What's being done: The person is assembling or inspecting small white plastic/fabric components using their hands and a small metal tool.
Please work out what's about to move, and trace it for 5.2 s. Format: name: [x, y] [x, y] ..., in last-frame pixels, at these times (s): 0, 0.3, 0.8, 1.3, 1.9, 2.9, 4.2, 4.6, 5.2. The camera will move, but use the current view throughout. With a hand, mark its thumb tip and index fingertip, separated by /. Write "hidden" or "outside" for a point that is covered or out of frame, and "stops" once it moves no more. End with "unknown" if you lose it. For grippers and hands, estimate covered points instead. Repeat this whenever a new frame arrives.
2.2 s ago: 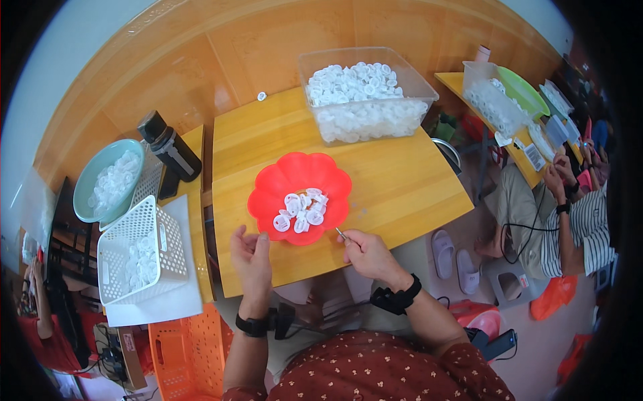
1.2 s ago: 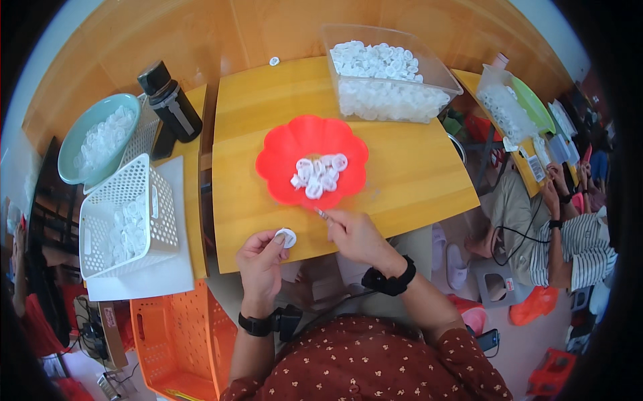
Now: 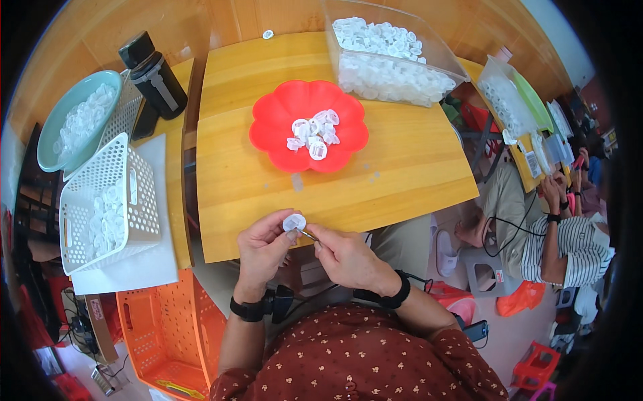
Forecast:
right hand: [321, 247]/[308, 225] [320, 245]/[305, 224] [323, 244]/[303, 226] [326, 244]/[317, 231] [319, 242]/[303, 225] [326, 252]/[318, 230] [327, 255]/[329, 243] [324, 247]/[322, 235] [317, 243]/[314, 233]

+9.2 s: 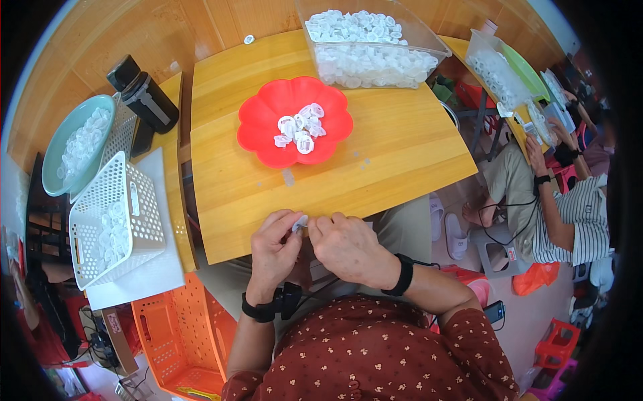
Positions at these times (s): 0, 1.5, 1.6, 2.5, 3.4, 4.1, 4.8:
small metal tool: [305, 227] [305, 225] [305, 225] [330, 196] [335, 190] [320, 211] [312, 226]
small round white component: [280, 140] [280, 140] [280, 140] [280, 140] [289, 151] [305, 221] [300, 219]
left hand: [297, 231]/[300, 216] [293, 229]/[291, 209] [293, 229]/[291, 208] [104, 230]/[81, 227] [288, 163]/[285, 152] [301, 228]/[302, 212] [296, 222]/[298, 207]
right hand: [325, 243]/[324, 230] [321, 240]/[322, 236] [320, 240]/[321, 236] [337, 204]/[335, 205] [342, 202]/[336, 205] [313, 220]/[312, 216] [326, 235]/[310, 213]

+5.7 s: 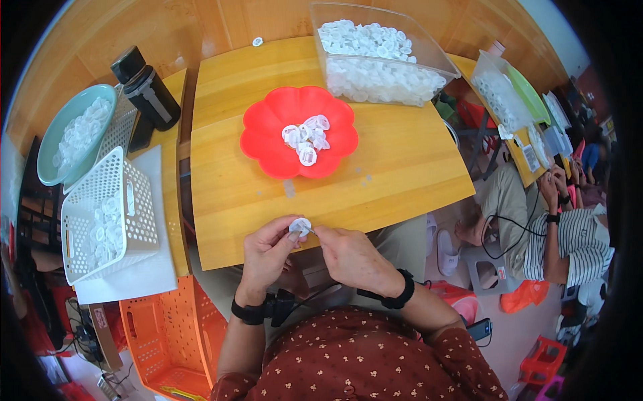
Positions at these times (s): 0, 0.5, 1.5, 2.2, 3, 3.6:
right hand: [325, 245]/[321, 235] [326, 252]/[323, 241] [312, 246]/[305, 248] [320, 253]/[317, 241] [325, 251]/[324, 238] [327, 255]/[324, 240]

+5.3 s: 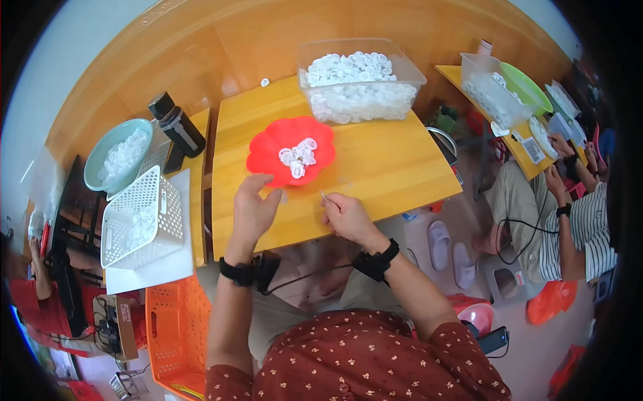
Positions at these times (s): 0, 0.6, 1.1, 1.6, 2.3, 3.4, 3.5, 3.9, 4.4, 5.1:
small metal tool: [325, 198] [323, 193] [323, 199] [315, 215] [311, 215] [293, 221] stops
small round white component: [286, 155] [286, 155] [288, 153] [298, 225] [285, 216] [281, 214] [282, 215] [285, 216] [288, 220] [285, 212]
left hand: [274, 191]/[265, 179] [279, 160]/[272, 151] [283, 158]/[281, 155] [294, 226]/[294, 222] [283, 222]/[281, 208] [280, 220]/[283, 208] [282, 221]/[283, 209] [285, 223]/[285, 210] [288, 225]/[290, 213] [285, 219]/[283, 206]
right hand: [327, 202]/[325, 213] [328, 202]/[327, 213] [329, 209]/[328, 218] [306, 222]/[309, 221] [306, 223]/[304, 219] [303, 235]/[293, 216] [303, 234]/[292, 215] [308, 235]/[303, 221] [314, 238]/[307, 225] [300, 234]/[296, 221]

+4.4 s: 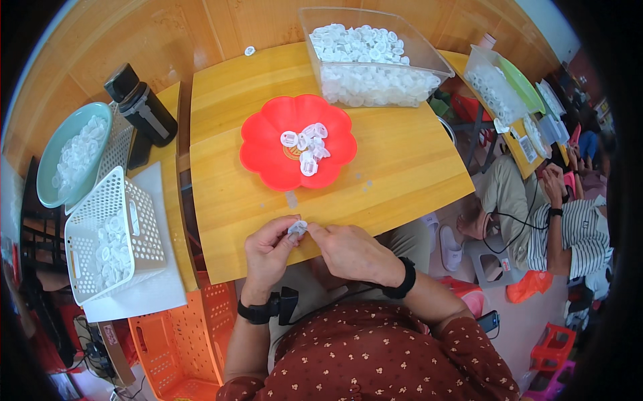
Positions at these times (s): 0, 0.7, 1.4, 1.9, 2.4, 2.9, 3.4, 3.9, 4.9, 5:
right hand: [329, 248]/[319, 232] [313, 246]/[305, 228] [313, 253]/[311, 232] [320, 254]/[312, 225] [325, 250]/[314, 223] [325, 250]/[315, 222] [322, 250]/[319, 229] [319, 251]/[320, 236] [315, 245]/[311, 231] [314, 241]/[310, 230]

